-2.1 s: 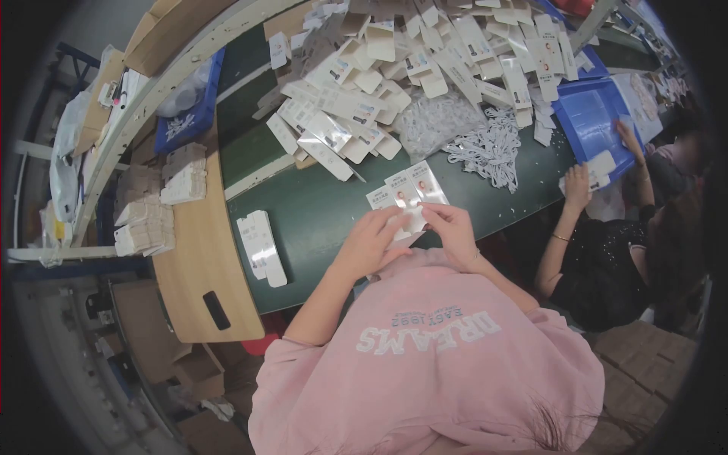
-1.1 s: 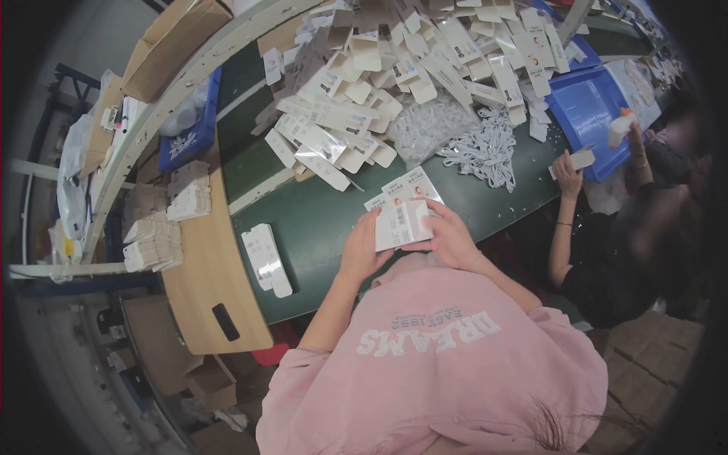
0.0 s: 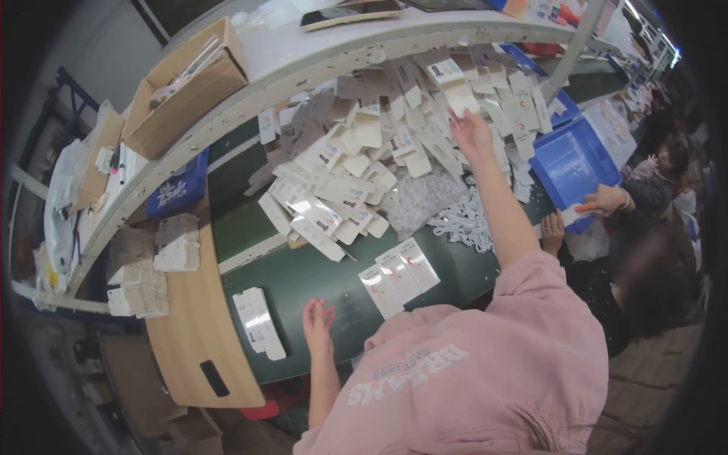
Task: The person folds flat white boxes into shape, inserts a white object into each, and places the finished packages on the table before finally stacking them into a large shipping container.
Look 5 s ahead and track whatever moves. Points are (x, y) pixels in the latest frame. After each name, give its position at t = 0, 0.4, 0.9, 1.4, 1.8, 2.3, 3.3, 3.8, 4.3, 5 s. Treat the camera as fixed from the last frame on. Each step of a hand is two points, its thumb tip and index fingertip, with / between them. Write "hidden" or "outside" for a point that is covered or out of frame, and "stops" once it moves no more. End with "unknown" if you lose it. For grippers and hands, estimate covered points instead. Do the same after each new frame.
white folding carton: (450, 82) (423, 74) hidden hidden hidden hidden hidden hidden hidden hidden
white folding carton: (258, 322) (258, 322) (254, 315) (342, 295) (384, 300) (414, 304) (415, 306) (368, 278) (391, 249) (386, 83)
left hand: (317, 304)/(318, 301) (304, 312)/(304, 309) (272, 324)/(241, 323) (337, 319)/(311, 288) (383, 313)/(379, 291) (417, 326)/(429, 316) (409, 318)/(391, 284) (401, 304)/(374, 279) (367, 282)/(357, 276) (285, 313)/(285, 314)
right hand: (465, 110)/(467, 112) (433, 81)/(425, 88) (453, 203)/(451, 206) (385, 291)/(380, 283) (414, 289)/(410, 291) (430, 289)/(428, 295) (428, 303)/(420, 282) (428, 309)/(427, 275) (436, 277)/(448, 286) (390, 97)/(391, 101)

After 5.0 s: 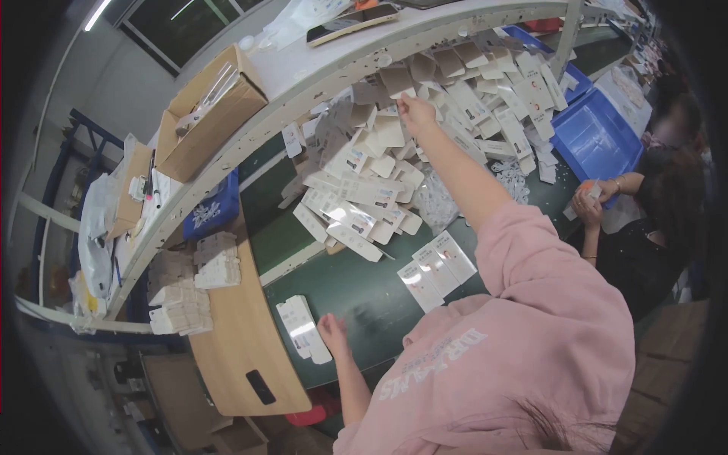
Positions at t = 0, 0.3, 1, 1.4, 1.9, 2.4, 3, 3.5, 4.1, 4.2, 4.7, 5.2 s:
white folding carton: (303, 328) (300, 322) (302, 326) (445, 278) (466, 285) (439, 295) (474, 298) (482, 307) (475, 300) (476, 299) (428, 268) (417, 158)
left hand: (327, 316)/(327, 317) (316, 324)/(286, 322) (314, 331)/(275, 328) (442, 303)/(423, 262) (471, 310)/(466, 280) (451, 304)/(471, 294) (471, 320)/(489, 311) (491, 333)/(485, 319) (461, 317)/(454, 280) (458, 314)/(452, 281) (446, 275)/(437, 263) (398, 288)/(389, 277)
right hand: (404, 97)/(406, 100) (412, 135)/(415, 138) (457, 291)/(460, 280) (465, 283)/(464, 293) (480, 288)/(485, 304) (474, 295)/(473, 303) (488, 287)/(483, 294) (491, 301)/(473, 291) (498, 295)/(489, 279) (508, 287)/(493, 273) (484, 300)/(481, 294) (464, 200)/(464, 203)

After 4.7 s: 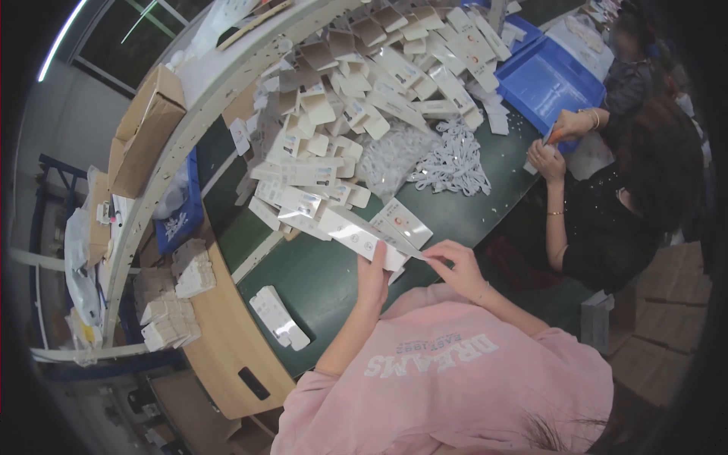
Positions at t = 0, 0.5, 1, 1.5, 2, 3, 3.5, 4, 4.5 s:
white folding carton: (362, 237) (333, 129) (295, 84) (298, 89) stops
white folding carton: (279, 317) (279, 317) (279, 317) (279, 317) (272, 315) (393, 252) (414, 247) stops
left hand: (381, 241)/(376, 231) (337, 261)/(331, 252) (275, 300)/(275, 298) (280, 302)/(272, 302) (289, 320)/(263, 324) (402, 269)/(402, 252) (416, 265)/(438, 263) (424, 274)/(411, 241) (402, 258)/(381, 225)
right hand: (429, 262)/(424, 256) (388, 162)/(388, 165) (315, 100)/(321, 105) (306, 104)/(311, 105) (343, 156)/(346, 165) (421, 240)/(423, 252) (431, 236)/(433, 250) (418, 240)/(404, 221) (426, 239)/(415, 219)

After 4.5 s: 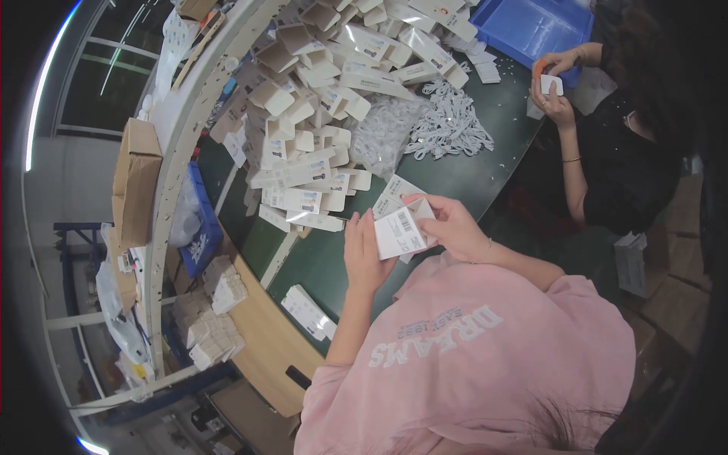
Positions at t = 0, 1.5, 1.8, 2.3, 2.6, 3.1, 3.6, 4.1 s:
white folding carton: (404, 230) outside outside hidden hidden hidden hidden hidden
white folding carton: (308, 313) (308, 313) (308, 313) (304, 309) (300, 260) (337, 248) (350, 241) (339, 244)
left hand: (401, 244)/(371, 215) (323, 253)/(324, 252) (319, 285)/(303, 290) (325, 312)/(297, 323) (322, 287)/(276, 282) (369, 265)/(323, 228) (365, 247)/(353, 225) (371, 252)/(333, 234)
right hand: (419, 221)/(404, 202) outside (382, 16)/(393, 31) (449, 157)/(455, 169) (387, 200)/(385, 202) (376, 231)/(371, 230) (391, 215)/(385, 216) (390, 221)/(382, 219)

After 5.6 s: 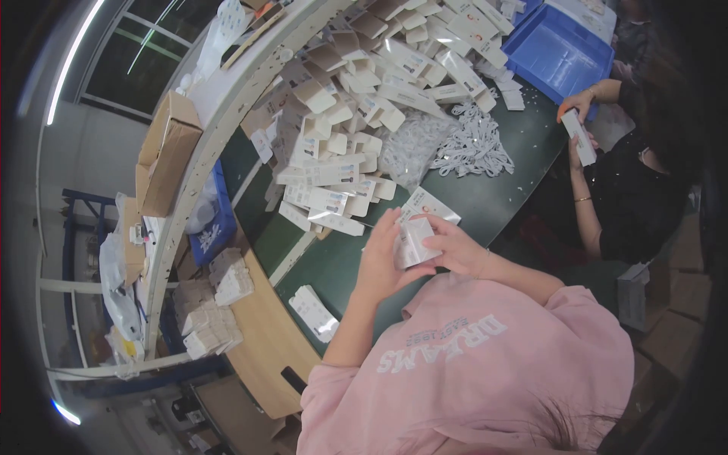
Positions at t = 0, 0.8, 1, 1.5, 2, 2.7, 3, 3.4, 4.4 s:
white folding carton: (416, 241) (420, 240) (415, 233) (419, 233) (385, 228) (409, 156) (408, 40) (384, 10) hidden
left hand: (431, 272)/(402, 225) (414, 258)/(396, 226) (409, 258)/(390, 225) (408, 252)/(391, 222) (393, 235)/(388, 225) (381, 237)/(380, 209) (352, 240)/(356, 228) (334, 256)/(338, 247) (337, 310)/(306, 316)
right hand: (419, 242)/(406, 225) (428, 237)/(416, 219) (430, 221)/(419, 211) (432, 227)/(419, 211) (428, 257)/(415, 239) (458, 178)/(454, 171) (457, 76)/(457, 75) (401, 21)/(412, 21) (448, 182)/(449, 185)

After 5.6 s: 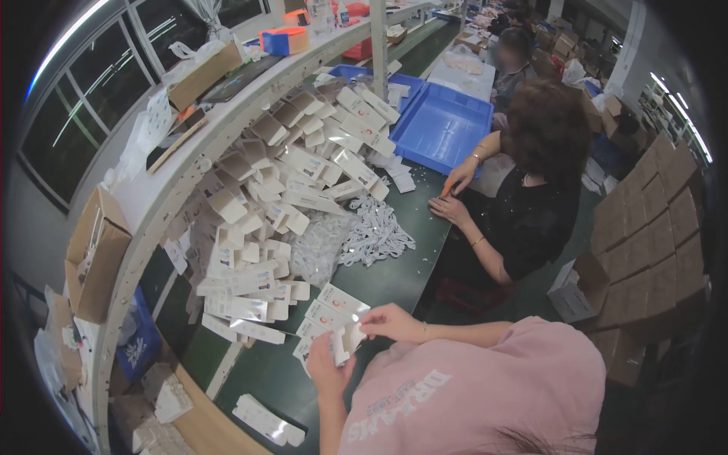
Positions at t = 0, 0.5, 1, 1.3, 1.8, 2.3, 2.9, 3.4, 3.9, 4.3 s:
white folding carton: (345, 342) (366, 340) (369, 340) (369, 337) (375, 344) (365, 337) (365, 335) (358, 333) (357, 332) (347, 324)
left hand: (356, 351)/(327, 334) (379, 352)/(372, 341) (376, 354)/(365, 349) (375, 353)/(382, 342) (387, 353)/(378, 345) (357, 354)/(337, 334) (362, 352)/(338, 334) (361, 349)/(332, 335) (352, 349)/(333, 333) (374, 346)/(334, 327)
right hand: (359, 331)/(355, 330) (374, 326)/(369, 326) (373, 324)/(368, 325) (375, 323)/(371, 324) (370, 345)/(361, 340) (374, 331)/(361, 321) (372, 327)/(362, 318) (374, 327)/(361, 314) (373, 322)/(359, 312) (372, 348)/(356, 319)

